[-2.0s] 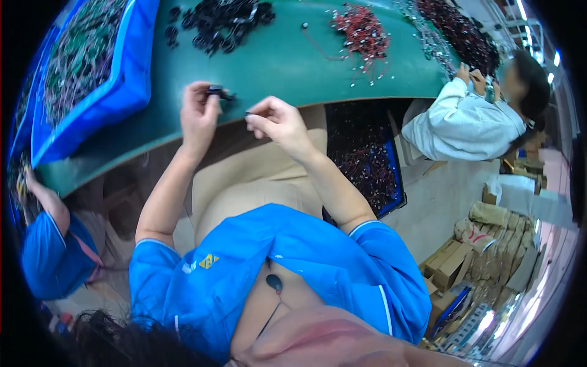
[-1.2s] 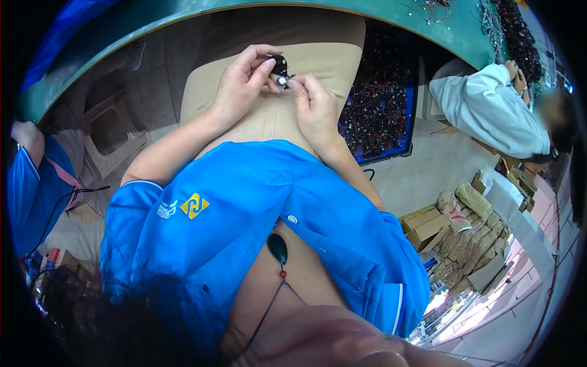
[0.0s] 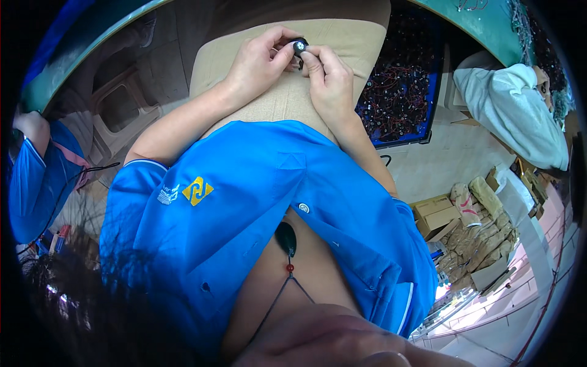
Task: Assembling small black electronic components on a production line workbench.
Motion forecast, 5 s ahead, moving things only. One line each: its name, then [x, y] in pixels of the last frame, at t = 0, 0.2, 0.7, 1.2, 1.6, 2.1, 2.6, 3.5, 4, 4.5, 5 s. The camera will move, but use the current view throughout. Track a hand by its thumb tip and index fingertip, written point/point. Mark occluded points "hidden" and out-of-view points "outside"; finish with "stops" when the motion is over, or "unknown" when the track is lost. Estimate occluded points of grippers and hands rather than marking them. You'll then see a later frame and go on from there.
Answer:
black plastic ring housing: [299, 47] [300, 45] [302, 44] [300, 45] [315, 44] hidden hidden hidden hidden hidden hidden
black plastic ring housing: hidden hidden hidden hidden hidden hidden hidden [302, 13] [284, 69] [285, 70] hidden
small round module with red wires: hidden hidden hidden hidden hidden hidden hidden [322, 0] [315, 43] [311, 71] hidden
left hand: [294, 48]/[298, 42] [295, 46]/[299, 40] [300, 51]/[303, 39] [300, 55]/[303, 39] [316, 47]/[317, 35] unknown
right hand: [302, 58]/[304, 59] [304, 58]/[308, 60] [304, 62]/[308, 61] [306, 60]/[308, 61] [323, 61]/[326, 61] [429, 49]/[433, 44] outside [322, 5]/outside [299, 55]/[297, 47] [317, 73]/[316, 72] [309, 62]/[307, 63]

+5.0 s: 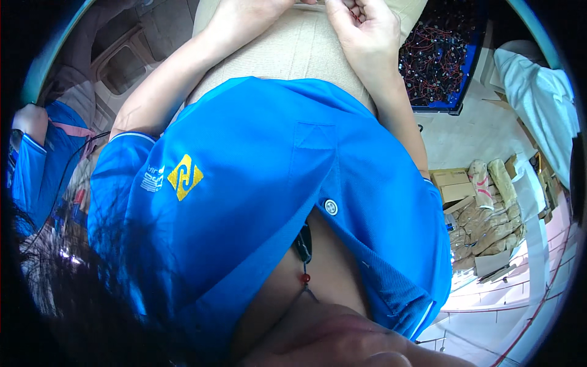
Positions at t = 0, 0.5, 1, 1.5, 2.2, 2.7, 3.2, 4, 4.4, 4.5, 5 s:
left hand: [297, 0]/outside [308, 4]/outside [308, 6]/outside outside unknown
right hand: [342, 6]/[340, 7] [327, 4]/[326, 5] [318, 7]/[320, 4] [370, 10]/[374, 12] [487, 5]/[487, 2] unknown

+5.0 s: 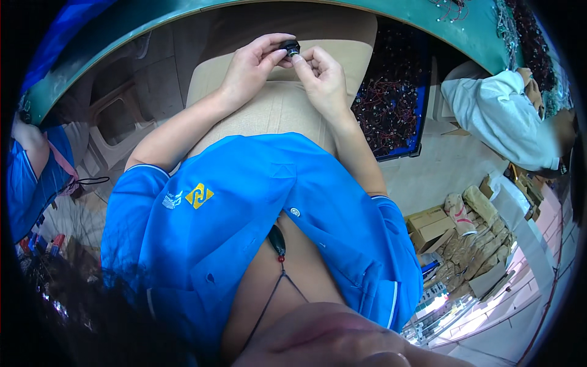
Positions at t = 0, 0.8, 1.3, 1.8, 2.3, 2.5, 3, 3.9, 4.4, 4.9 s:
black plastic ring housing: [290, 47] [290, 61] [289, 60] [327, 59] hidden hidden hidden hidden hidden hidden
small round module with red wires: [293, 53] [295, 67] [293, 67] hidden hidden hidden hidden hidden hidden hidden
black plastic ring housing: hidden hidden hidden hidden hidden outside outside [285, 66] [291, 64] [294, 58]
small round module with red wires: hidden hidden hidden hidden hidden hidden hidden [309, 20] [298, 68] [295, 63]
left hand: [283, 53]/[291, 39] [288, 69]/[293, 54] [287, 70]/[293, 54] [314, 58]/[318, 47] outside outside [264, 4]/outside [281, 71]/[291, 59] [277, 59]/[292, 48] [285, 62]/[296, 48]
right hand: [297, 61]/[295, 67] [299, 75]/[301, 77] [298, 75]/[299, 79] [335, 71]/[338, 73] [421, 54]/[421, 55] outside outside [318, 20]/[308, 27] [305, 70]/[305, 74] [297, 68]/[293, 71]

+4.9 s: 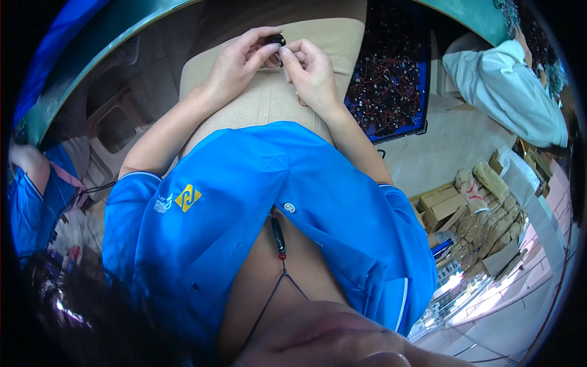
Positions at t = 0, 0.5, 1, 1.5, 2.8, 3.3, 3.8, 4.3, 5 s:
black plastic ring housing: [273, 42] [271, 45] [271, 47] [361, 45] hidden hidden hidden hidden hidden
black plastic ring housing: hidden hidden hidden hidden [242, 59] [267, 67] [277, 71] [259, 16] [271, 31]
small round module with red wires: hidden hidden hidden hidden hidden hidden outside outside [277, 37]
left hand: [268, 47]/[278, 32] [269, 53]/[276, 35] [271, 53]/[276, 41] outside [239, 58]/[248, 54] [267, 74]/[283, 66] [279, 76]/[291, 66] [257, 25]/[255, 20] [269, 40]/[270, 28]
right hand: [282, 52]/[279, 55] [279, 58]/[279, 61] [281, 59]/[283, 61] [365, 55]/[362, 59] outside unknown

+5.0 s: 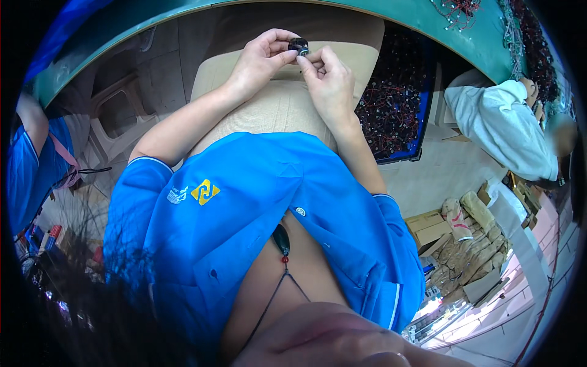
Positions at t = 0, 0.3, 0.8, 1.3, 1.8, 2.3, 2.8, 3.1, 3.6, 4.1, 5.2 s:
black plastic ring housing: [298, 46] [302, 52] [298, 54] [334, 61] hidden hidden hidden hidden hidden hidden hidden
black plastic ring housing: hidden hidden hidden hidden hidden outside [284, 64] [284, 81] [297, 86] [304, 46] [292, 55]
small round module with red wires: hidden hidden hidden hidden hidden hidden hidden outside outside [398, 7] [301, 56]
left hand: [295, 54]/[297, 43] [301, 61]/[305, 47] [299, 61]/[305, 49] [306, 44]/[313, 27] unknown
right hand: [304, 63]/[309, 64] [306, 67]/[310, 69] [305, 69]/[307, 70] [340, 73]/[344, 76] [393, 76]/[399, 70] [448, 23]/[447, 21] outside/[471, 1] [471, 2]/[472, 4] unknown

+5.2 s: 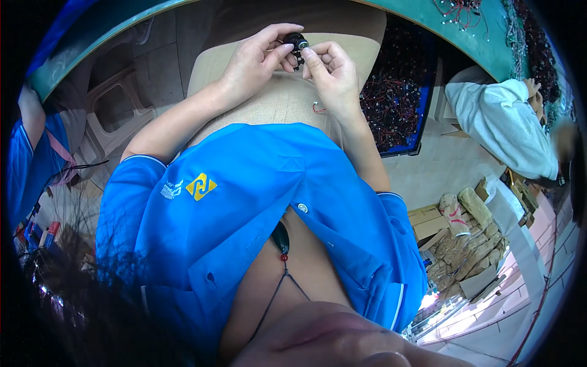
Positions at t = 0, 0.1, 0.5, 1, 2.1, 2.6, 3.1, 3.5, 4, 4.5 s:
small round module with red wires: [304, 46] [303, 46] [301, 49] [300, 58] hidden hidden hidden hidden hidden hidden
black plastic ring housing: hidden hidden hidden hidden hidden outside outside outside outside [282, 76]
small round module with red wires: hidden hidden hidden hidden hidden hidden hidden [499, 12] [434, 10] [290, 56]
left hand: [288, 50]/[304, 32] [288, 50]/[303, 31] [293, 53]/[305, 35] [296, 64]/[302, 47] outside outside outside outside outside [276, 79]/[287, 79]
right hand: [305, 55]/[304, 57] [304, 56]/[304, 57] [302, 60]/[302, 63] [303, 65]/[307, 68] [404, 76]/[407, 74] [415, 45]/[414, 42] [474, 17]/[476, 20] [496, 13]/[497, 16] outside [294, 64]/[289, 52]

